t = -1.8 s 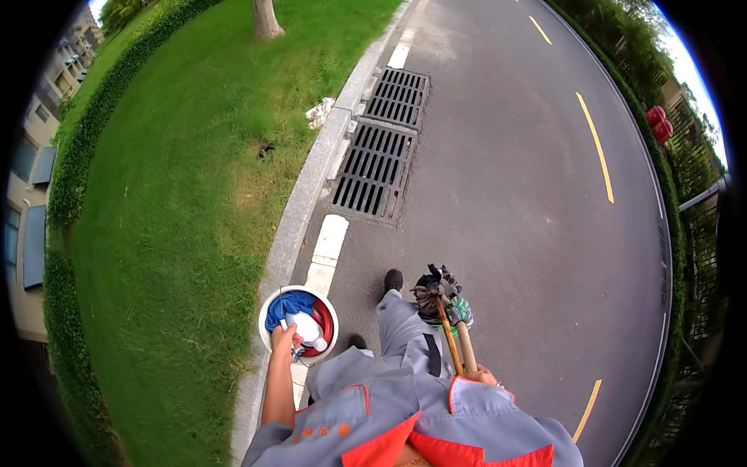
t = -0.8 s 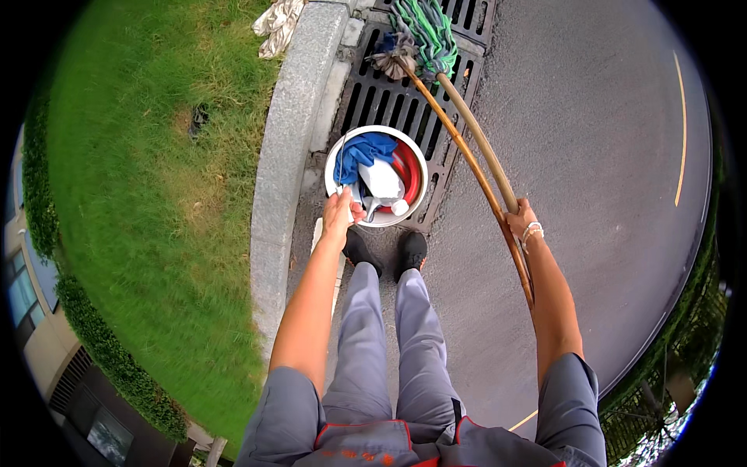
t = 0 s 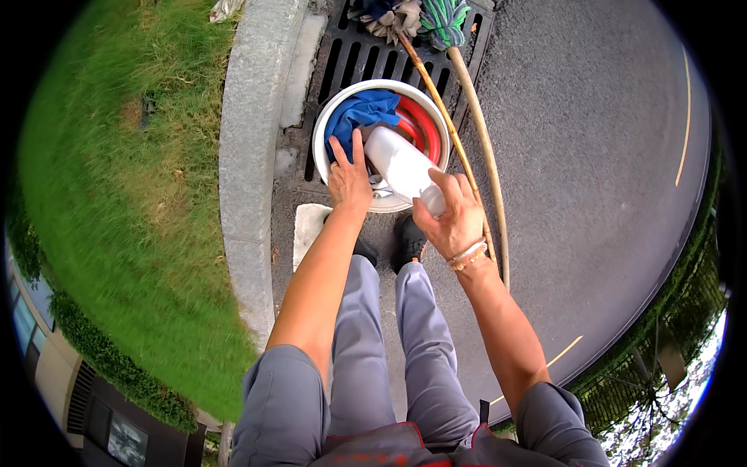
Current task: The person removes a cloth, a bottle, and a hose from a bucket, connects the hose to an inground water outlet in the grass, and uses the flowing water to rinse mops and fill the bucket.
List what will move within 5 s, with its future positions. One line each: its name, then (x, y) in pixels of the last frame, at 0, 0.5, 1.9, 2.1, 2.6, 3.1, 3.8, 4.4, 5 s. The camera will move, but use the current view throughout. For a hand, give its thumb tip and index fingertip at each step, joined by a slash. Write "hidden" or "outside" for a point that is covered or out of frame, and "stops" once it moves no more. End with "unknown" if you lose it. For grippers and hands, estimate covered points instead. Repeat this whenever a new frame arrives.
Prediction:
blue cloth: (358, 116) (425, 251) (407, 215) stops
white plastic bottle: (403, 167) (470, 240) (458, 238) (462, 248) stops
red hose with metal connector: (420, 126) (420, 126) (380, 137) (409, 141) (456, 403) hidden hidden hidden (48, 258)
left hand: (366, 185)/(355, 130) (435, 334)/(440, 315) (371, 183)/(372, 181) (413, 245)/(433, 234) outside outside (80, 420)/(76, 416) unknown
right hand: (423, 201)/(435, 171) (472, 261)/(486, 251) (461, 273)/(472, 262) (459, 300)/(474, 272) (477, 403)/(518, 359) unknown

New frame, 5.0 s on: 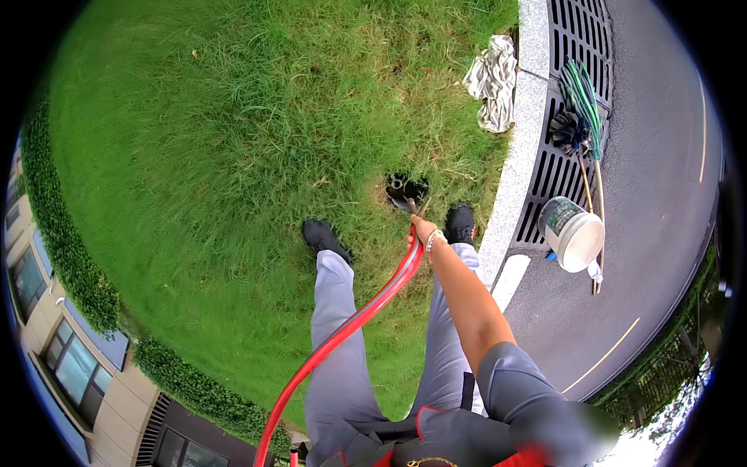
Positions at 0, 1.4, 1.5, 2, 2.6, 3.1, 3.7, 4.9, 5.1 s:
red hose with metal connector: (317, 356) (233, 174) (201, 160) (562, 147) (503, 226) (518, 229) (563, 324) (513, 443) (524, 439)
left hand: (315, 249)/(316, 253) (116, 340)/(119, 344) (99, 291)/(101, 293) (609, 266)/(611, 234) (382, 194)/(380, 197) (376, 201)/(373, 192) (560, 381)/(581, 345) outside outside
right hand: (412, 214)/(409, 226) (412, 191)/(406, 205) (436, 171)/(424, 176) (662, 185)/(652, 165) (620, 310)/(607, 299) (630, 307)/(621, 296) (628, 324)/(615, 305) (598, 380)/(588, 377) (597, 382)/(588, 379)

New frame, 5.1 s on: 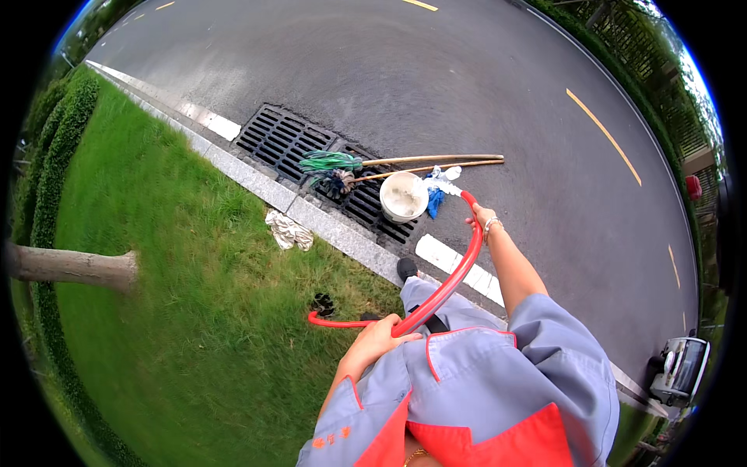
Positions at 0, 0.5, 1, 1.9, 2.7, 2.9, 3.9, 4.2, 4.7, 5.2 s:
red hose with metal connector: (437, 300) (443, 271) (447, 260) (451, 254) (441, 256) (440, 261) (434, 270) (436, 270) (442, 270) (419, 250)
left hand: (419, 337)/(400, 328) (436, 295)/(415, 289) (444, 274)/(423, 270) (452, 267)/(426, 264) (435, 278)/(414, 273) (432, 286)/(412, 275) (430, 304)/(407, 296) (433, 306)/(411, 299) (439, 301)/(418, 290) (412, 282)/(395, 271)
right hand: (473, 202)/(471, 212) (480, 199)/(478, 208) (485, 197)/(481, 205) (483, 195)/(479, 201) (471, 188)/(466, 193) (458, 191)/(456, 197) (442, 188)/(437, 195) (447, 192)/(442, 197) (453, 193)/(448, 198) (451, 197)/(449, 204)

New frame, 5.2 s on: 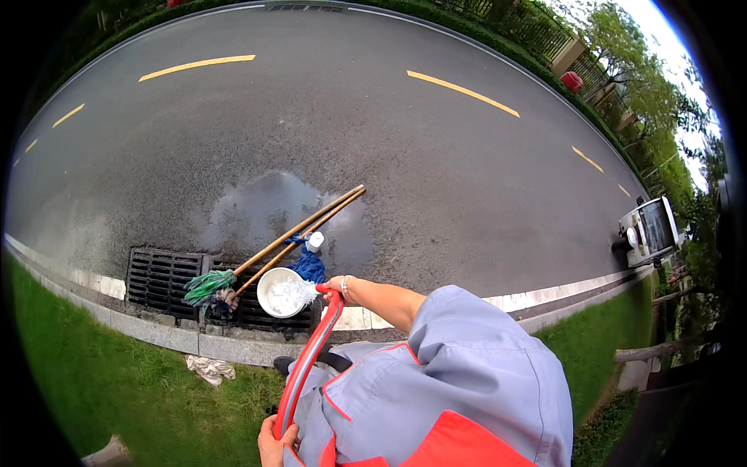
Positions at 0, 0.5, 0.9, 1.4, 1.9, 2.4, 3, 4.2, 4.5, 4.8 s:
red hose with metal connector: (301, 368) (331, 361) (317, 367) (295, 369) (296, 368) (294, 367) (281, 366) (277, 366) (274, 367) (271, 365)
left hand: (294, 420)/(279, 410) (306, 413)/(288, 400) (291, 417)/(274, 404) (277, 420)/(261, 407) (272, 418)/(258, 405) (274, 416)/(258, 401) (268, 416)/(254, 404) (262, 413)/(248, 399) (259, 412)/(246, 399) (251, 407)/(250, 409)
right hand: (323, 284)/(324, 291) (351, 270)/(351, 281) (329, 274)/(331, 281) (287, 271)/(288, 275) (293, 270)/(295, 274) (282, 253)/(287, 259) (251, 253)/(259, 258) (244, 256)/(252, 259) (242, 256)/(249, 259) (250, 254)/(257, 258)

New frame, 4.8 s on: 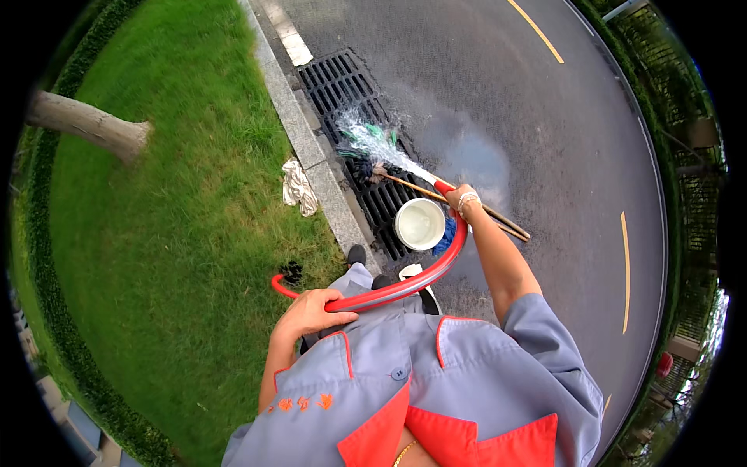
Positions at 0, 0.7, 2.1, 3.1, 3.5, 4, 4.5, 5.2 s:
red hose with metal connector: (389, 293) (381, 297) (370, 276) (371, 269) (374, 265) (372, 266) (376, 261) (378, 268)
left hand: (355, 318)/(339, 311) (349, 317)/(333, 311) (335, 295)/(320, 289) (337, 289)/(321, 280) (339, 288)/(322, 279) (338, 284)/(322, 277) (340, 289)/(325, 276) (345, 287)/(329, 276)
right hand: (452, 197)/(451, 203) (440, 208)/(440, 216) (425, 190)/(427, 199) (433, 177)/(435, 184) (437, 169)/(439, 177) (430, 175)/(433, 179) (436, 168)/(437, 175) (432, 176)/(436, 182)

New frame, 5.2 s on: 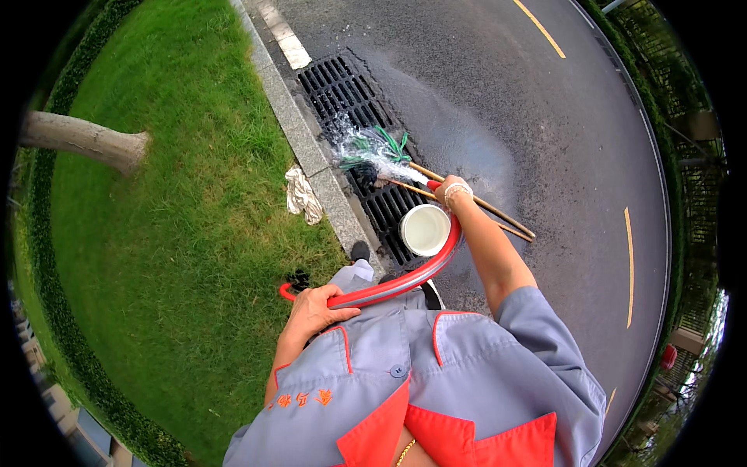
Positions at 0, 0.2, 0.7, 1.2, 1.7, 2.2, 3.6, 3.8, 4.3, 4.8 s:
right hand: (441, 190)/(444, 196) (446, 179)/(448, 183) (440, 189)/(443, 191) (447, 184)/(448, 187) (441, 195)/(444, 200) (447, 183)/(449, 189) (444, 203)/(445, 212) stops

